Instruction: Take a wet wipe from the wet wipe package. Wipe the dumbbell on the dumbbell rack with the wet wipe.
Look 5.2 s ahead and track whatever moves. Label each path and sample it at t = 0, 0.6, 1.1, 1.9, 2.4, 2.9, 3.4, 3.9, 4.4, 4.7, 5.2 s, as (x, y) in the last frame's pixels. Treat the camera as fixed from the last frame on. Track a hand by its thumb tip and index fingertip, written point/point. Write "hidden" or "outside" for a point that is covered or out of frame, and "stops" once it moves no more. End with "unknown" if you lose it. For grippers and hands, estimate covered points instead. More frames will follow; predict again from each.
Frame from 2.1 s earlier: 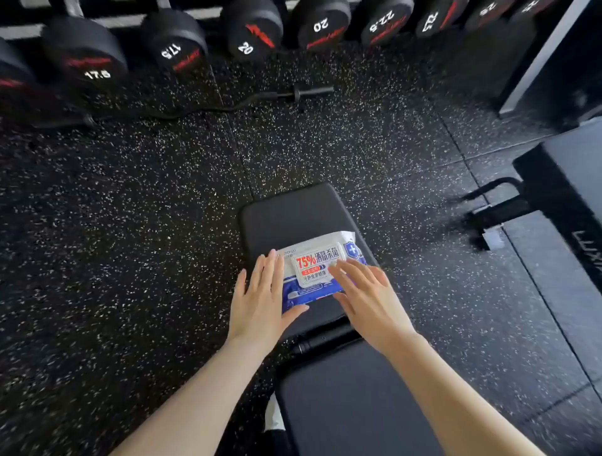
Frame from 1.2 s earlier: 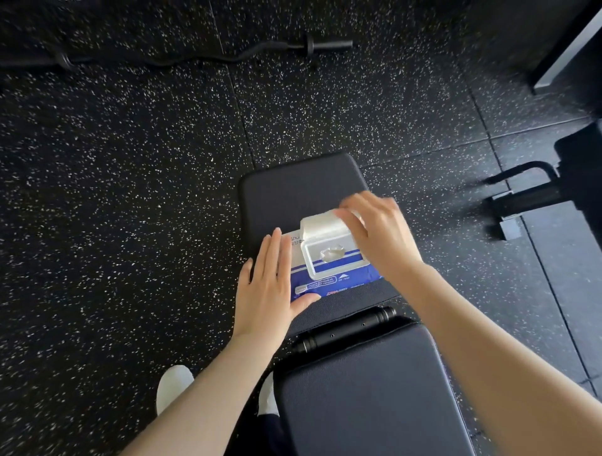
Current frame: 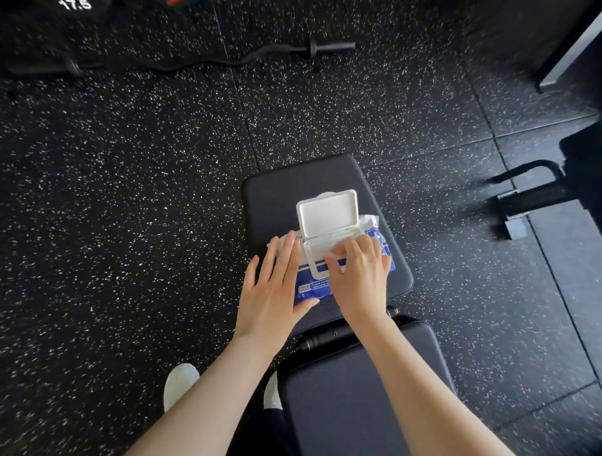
blue and white wet wipe pack with flip lid: (329, 258) (331, 258) (342, 258) (338, 261) (333, 277) (333, 277) hidden hidden hidden hidden hidden
white wet wipe: hidden (344, 235) (436, 241) (381, 221) hidden hidden hidden hidden hidden hidden hidden
left hand: (314, 298)/(289, 241) (319, 300)/(290, 244) (345, 254)/(336, 206) (348, 264)/(341, 233) unknown
right hand: (333, 254)/(337, 254) (368, 232)/(365, 235) (460, 247)/(461, 250) (407, 229)/(407, 233) unknown

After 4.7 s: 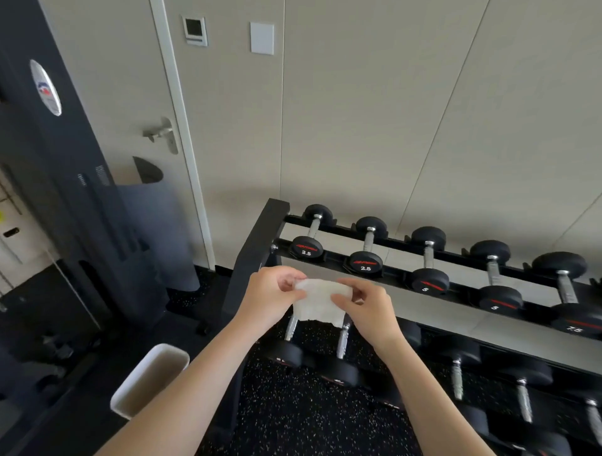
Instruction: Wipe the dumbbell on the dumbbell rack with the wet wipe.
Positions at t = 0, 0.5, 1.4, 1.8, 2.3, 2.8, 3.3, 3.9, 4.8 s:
white wet wipe: (321, 301) (310, 225) (335, 226) (322, 214) (319, 217) (315, 220) (309, 237) (316, 233) (314, 226)
left hand: (304, 293)/(307, 279) (300, 212)/(300, 211) (309, 238)/(302, 242) (306, 238)/(302, 239) stops
right hand: (334, 295)/(334, 283) (324, 219)/(322, 224) (340, 222)/(340, 219) (325, 211)/(325, 210) (317, 216)/(318, 214) (314, 221)/(314, 217) (308, 240)/(309, 236) (316, 231)/(316, 229) (321, 223)/(320, 222)

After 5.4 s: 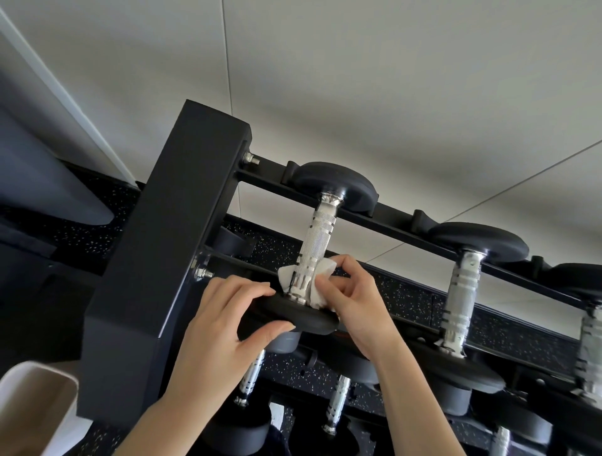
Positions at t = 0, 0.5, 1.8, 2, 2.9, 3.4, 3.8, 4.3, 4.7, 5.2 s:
white wet wipe: (313, 280) (311, 291) (314, 253) (310, 219) (384, 283) (535, 327) (477, 264) (474, 263) (459, 325) (468, 348)
left hand: (287, 320)/(276, 291) (279, 318)/(274, 288) (267, 313)/(263, 292) (269, 313)/(263, 292) (310, 318)/(296, 279) (493, 394)/(454, 350) (479, 388)/(447, 356) (478, 386)/(449, 355) (473, 387)/(448, 354) (472, 386)/(443, 352)
right hand: (314, 277)/(316, 271) (310, 299)/(303, 292) (287, 233)/(298, 226) (297, 209)/(305, 203) (384, 272)/(391, 283) (533, 321)/(543, 330) (482, 259)/(479, 255) (477, 265)/(477, 260) (458, 324)/(461, 323) (465, 347)/(473, 348)

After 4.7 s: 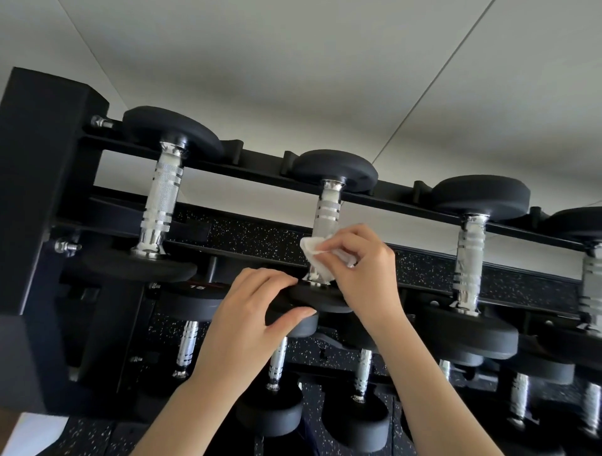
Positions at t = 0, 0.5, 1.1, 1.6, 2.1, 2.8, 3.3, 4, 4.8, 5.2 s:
white wet wipe: (320, 255) (328, 276) (338, 211) (338, 202) (332, 228) (330, 266) (322, 270) (302, 265) (311, 216) (320, 195)
left hand: (311, 307)/(300, 283) (311, 306)/(298, 282) (310, 307)/(303, 283) (313, 303)/(302, 280) (313, 305)/(302, 282) (311, 305)/(298, 285) (303, 304)/(295, 283) (290, 301)/(284, 283) stops
right hand: (320, 255)/(319, 252) (328, 275)/(330, 274) (340, 208)/(341, 209) (338, 193)/(340, 197) (335, 222)/(333, 218) (320, 270)/(331, 260) (321, 278)/(314, 271) (287, 268)/(295, 262) (298, 206)/(305, 201) (322, 196)/(327, 195)

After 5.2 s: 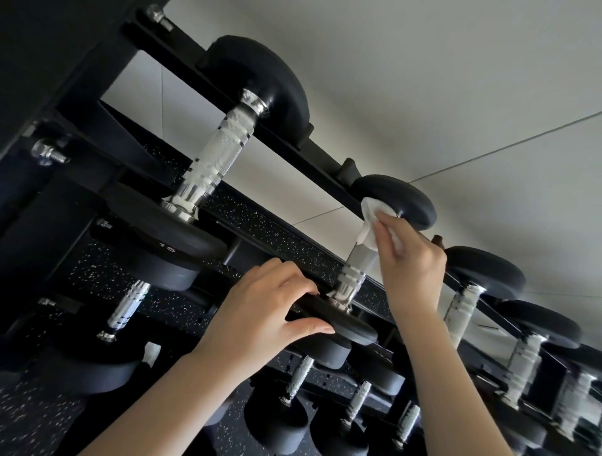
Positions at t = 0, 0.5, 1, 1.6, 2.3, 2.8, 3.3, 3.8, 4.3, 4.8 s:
white wet wipe: (375, 220) (420, 283) (527, 370) (474, 297) (453, 343) (454, 360) (467, 342) (475, 304) (473, 305) (462, 299)
left hand: (333, 321)/(313, 295) (362, 352)/(343, 301) (470, 420)/(440, 363) (467, 411)/(446, 364) (463, 410)/(441, 361) (460, 409)/(441, 362) (465, 411)/(439, 363) (468, 411)/(448, 366) stops
right hand: (379, 223)/(380, 223) (424, 276)/(424, 285) (537, 367)/(529, 369) (482, 300)/(482, 297) (454, 336)/(458, 335) (453, 358)/(459, 364) (463, 336)/(474, 345) (476, 302)/(475, 300) (479, 306)/(477, 310) (475, 293)/(476, 306)

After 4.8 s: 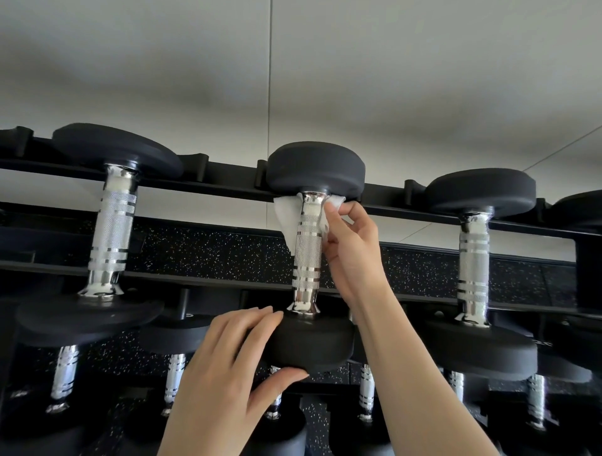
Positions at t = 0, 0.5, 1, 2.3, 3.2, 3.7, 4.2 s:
white wet wipe: (309, 218) (297, 261) (308, 291) (284, 292) (311, 262) (307, 217) (326, 254)
left hand: (306, 363)/(282, 312) (305, 364)/(284, 312) (302, 364)/(282, 314) (284, 367)/(271, 315) (279, 364)/(268, 314) (281, 365)/(269, 313) (285, 365)/(270, 316)
right hand: (324, 203)/(331, 217) (317, 242)/(319, 249) (315, 288)/(322, 287) (281, 302)/(277, 303) (275, 253)/(285, 243) (291, 210)/(297, 204) (316, 242)/(326, 235)

